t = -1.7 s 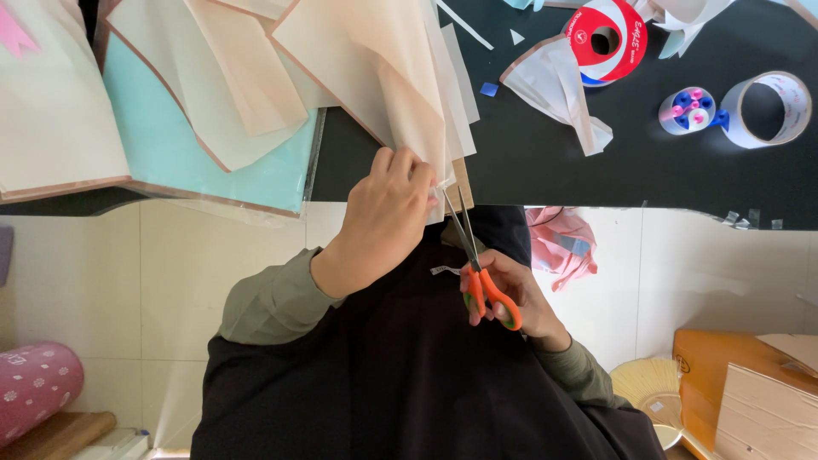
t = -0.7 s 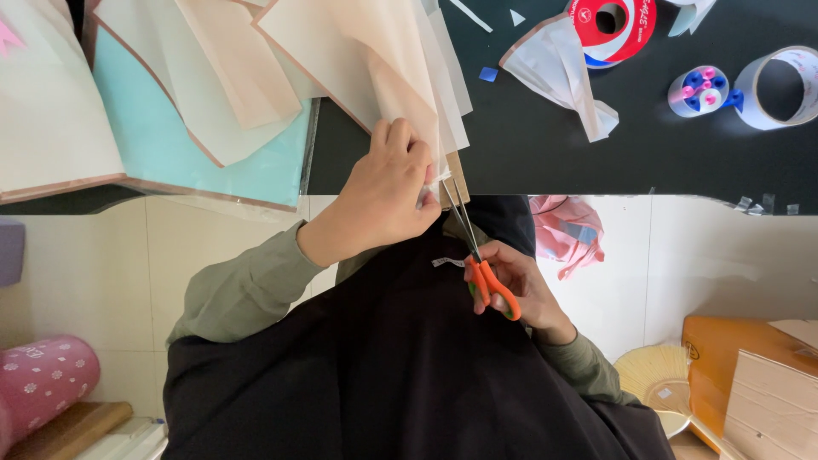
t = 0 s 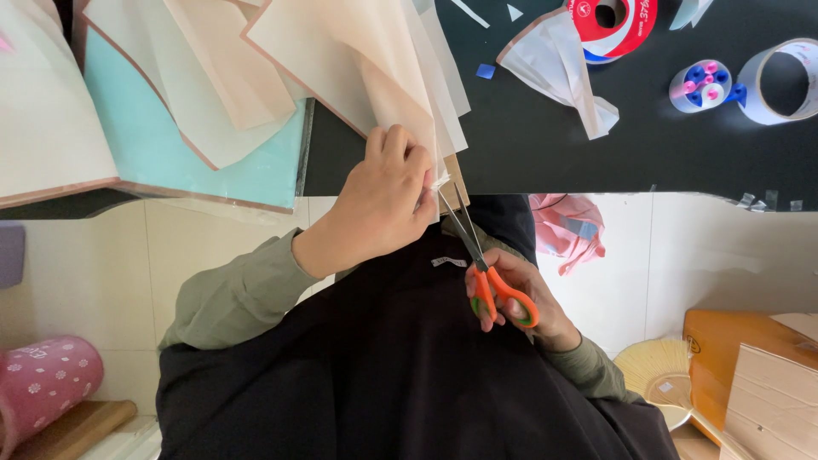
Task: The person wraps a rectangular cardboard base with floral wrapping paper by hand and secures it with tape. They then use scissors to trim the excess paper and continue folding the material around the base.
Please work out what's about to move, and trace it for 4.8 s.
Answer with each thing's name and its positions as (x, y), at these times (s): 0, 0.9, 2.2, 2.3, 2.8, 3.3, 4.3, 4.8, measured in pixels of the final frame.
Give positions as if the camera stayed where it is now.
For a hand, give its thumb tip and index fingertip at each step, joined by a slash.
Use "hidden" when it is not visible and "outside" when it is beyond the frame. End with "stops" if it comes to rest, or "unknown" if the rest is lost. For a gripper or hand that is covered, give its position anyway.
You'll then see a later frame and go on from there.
orange-handled scissors: (483, 268) (479, 264) (448, 260) (449, 260) (450, 261) (467, 274) (492, 274) (485, 286)
peach wrapping paper sheet: (368, 66) (369, 64) (360, 62) (357, 62) (353, 70) (362, 71) (353, 74) (347, 78)
left hand: (422, 195)/(413, 191) (426, 182)/(416, 178) (429, 187)/(418, 186) (430, 186)/(420, 187) (431, 192)/(445, 164) (428, 192)/(445, 169) (432, 201)/(433, 186) (427, 192)/(425, 194)
right hand: (515, 309)/(470, 274) (509, 301)/(461, 273) (435, 302)/(438, 259) (436, 301)/(440, 258) (435, 304)/(443, 259) (468, 318)/(453, 275) (529, 311)/(477, 284) (507, 332)/(469, 291)

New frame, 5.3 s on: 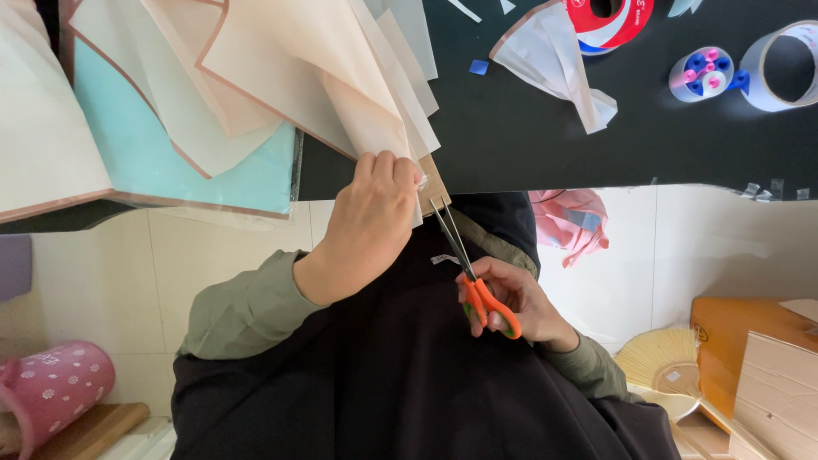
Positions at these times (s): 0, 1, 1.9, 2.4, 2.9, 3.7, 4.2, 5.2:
orange-handled scissors: (473, 279) (454, 255) (428, 249) (440, 247) (455, 245) (540, 201) (521, 111) (523, 122)
rectangular cardboard base: (433, 188) (436, 181) (444, 179) (450, 180) (452, 181) (441, 188) (439, 184) (438, 194)
peach wrapping paper sheet: (326, 73) (329, 69) (328, 73) (331, 72) (333, 71) (330, 72) (331, 72) (375, 73)
strip of clear tape: (421, 181) (424, 173) (429, 169) (433, 170) (433, 170) (428, 179) (426, 178) (420, 175)
left hand: (407, 182)/(403, 190) (409, 172)/(410, 180) (414, 171)/(412, 175) (415, 175)/(415, 177) (417, 179)/(415, 179) (417, 184)/(413, 188) stops
right hand: (490, 325)/(458, 284) (487, 294)/(437, 263) (431, 291)/(418, 247) (446, 287)/(431, 245) (462, 284)/(445, 239) (517, 247)/(535, 196) (549, 140)/(533, 127) (431, 161)/(421, 159)

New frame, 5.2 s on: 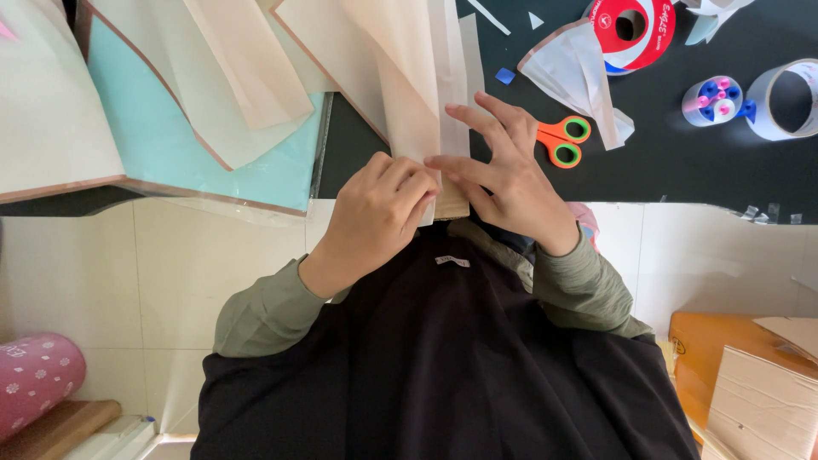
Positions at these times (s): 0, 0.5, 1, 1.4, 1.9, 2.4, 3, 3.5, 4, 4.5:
rectangular cardboard base: (450, 198) (449, 201) (454, 200) (460, 185) (458, 189) (455, 189) (472, 195) (461, 193) (452, 191) (444, 190)
peach wrapping paper sheet: (396, 77) (420, 78) (425, 76) (435, 69) (434, 71) (435, 75) (425, 80) (418, 84) (423, 84) (459, 72)
strip of clear tape: (433, 179) (435, 180) (430, 190) (427, 183) (418, 179) (403, 170) (452, 187) (457, 181) (429, 171) (398, 179)
left hand: (427, 186)/(427, 192) (426, 183)/(428, 189) (427, 193)/(426, 197) (419, 184)/(418, 186) (412, 180)/(408, 184) (398, 171)/(396, 175) (451, 190)/(446, 185) (456, 182)/(452, 175) (410, 156)/(408, 157) (341, 178)/(338, 174)
right hand: (445, 166)/(435, 163) (447, 170)/(437, 166) (453, 168)/(442, 165) (423, 199)/(443, 163) (431, 190)/(448, 162) (435, 186)/(446, 159) (444, 208)/(469, 165) (464, 191)/(468, 151) (474, 179)/(478, 139) (518, 162)/(506, 125)

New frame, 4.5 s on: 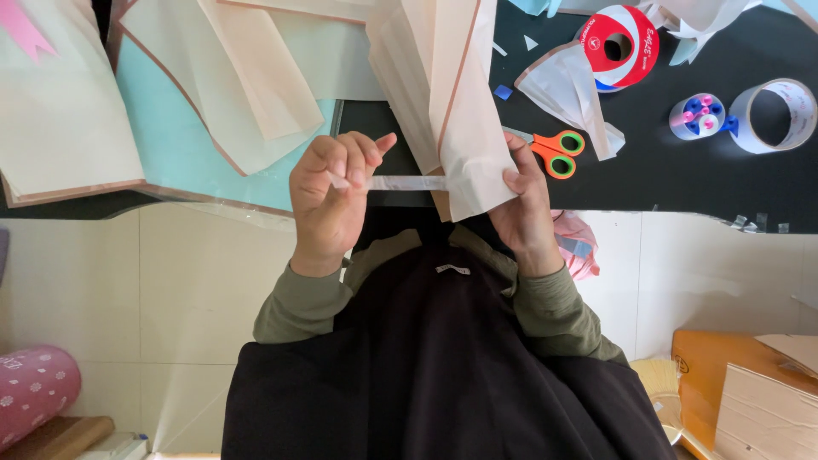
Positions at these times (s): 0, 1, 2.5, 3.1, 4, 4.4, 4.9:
rectangular cardboard base: (441, 198) (489, 159) (431, 125) (410, 108) (411, 97) (410, 101) (398, 87)
peach wrapping paper sheet: (454, 89) (501, 68) (474, 50) (503, 70) stops
strip of clear tape: (396, 183) (415, 224) (425, 174) (436, 172) (433, 167) (434, 154) (458, 131)
left hand: (344, 181)/(342, 178) (345, 234)/(357, 184) (437, 168)/(419, 190) (432, 164)/(433, 185) (416, 163)/(417, 181) (432, 157)/(433, 160) (466, 119)/(452, 126)
right hand: (510, 171)/(499, 137) (533, 142)/(489, 132) (507, 139)/(494, 107) (453, 182)/(457, 144) (467, 160)/(471, 132) (464, 163)/(467, 135) (457, 167)/(464, 133)

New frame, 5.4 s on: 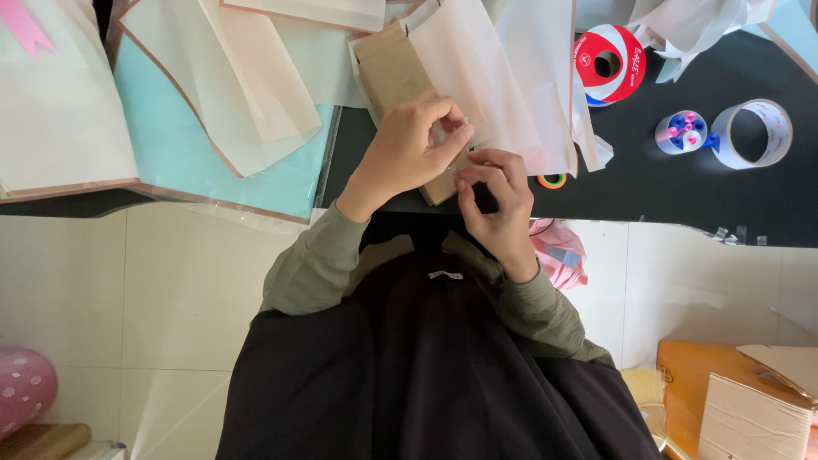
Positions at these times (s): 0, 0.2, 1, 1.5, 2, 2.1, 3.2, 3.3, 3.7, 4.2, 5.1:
rectangular cardboard base: (404, 92) (405, 90) (414, 113) (426, 101) (399, 69) (400, 65) (394, 74) stops
peach wrapping paper sheet: (509, 83) (509, 83) (507, 86) (515, 76) (514, 70) (513, 66) (503, 84) stops
strip of clear tape: (465, 143) (463, 143) (437, 142) (406, 121) (387, 136) (406, 149) (498, 238) (489, 241) (457, 232) (458, 231) (482, 229)
left hand: (470, 131)/(459, 136) (468, 131)/(457, 137) (438, 109)/(422, 132) (372, 106)/(378, 125) (326, 183)/(385, 134) (359, 184)/(407, 150) (474, 237)/(480, 207) (478, 253)/(483, 215) (451, 238)/(458, 214) (448, 229)/(446, 200) (471, 223)/(476, 196)
right hand: (461, 177)/(462, 171) (463, 181)/(454, 173) (468, 178)/(453, 173) (441, 186)/(472, 163) (406, 156)/(437, 123) (435, 161)/(454, 124) (524, 241)/(531, 238) (501, 241)/(516, 234) (455, 238)/(455, 234) (446, 251)/(464, 225) (485, 239)/(481, 237)

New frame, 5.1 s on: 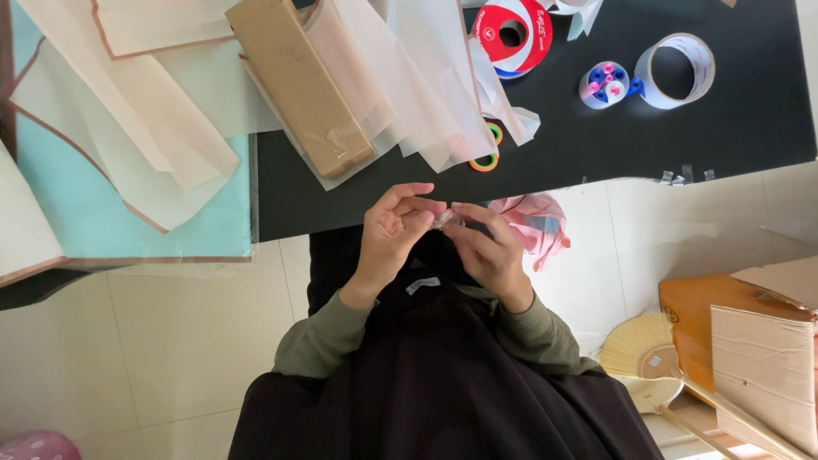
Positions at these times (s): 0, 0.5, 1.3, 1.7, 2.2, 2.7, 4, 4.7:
strip of clear tape: (445, 218) (431, 177) (437, 180) (439, 182) (447, 187) (446, 183) (446, 187) (448, 194)
left hand: (432, 215)/(431, 187) (430, 180)/(433, 163) (430, 180)/(422, 148) (434, 182)/(424, 153) (445, 190)/(434, 178) (448, 190)/(440, 173) (436, 188)/(439, 177) (443, 192)/(441, 181)
right hand: (450, 228)/(445, 227) (434, 186)/(432, 174) (441, 174)/(440, 170) (449, 185)/(439, 173) (459, 191)/(454, 173) (444, 185)/(448, 170) (454, 191)/(452, 168) (447, 197)/(447, 188)

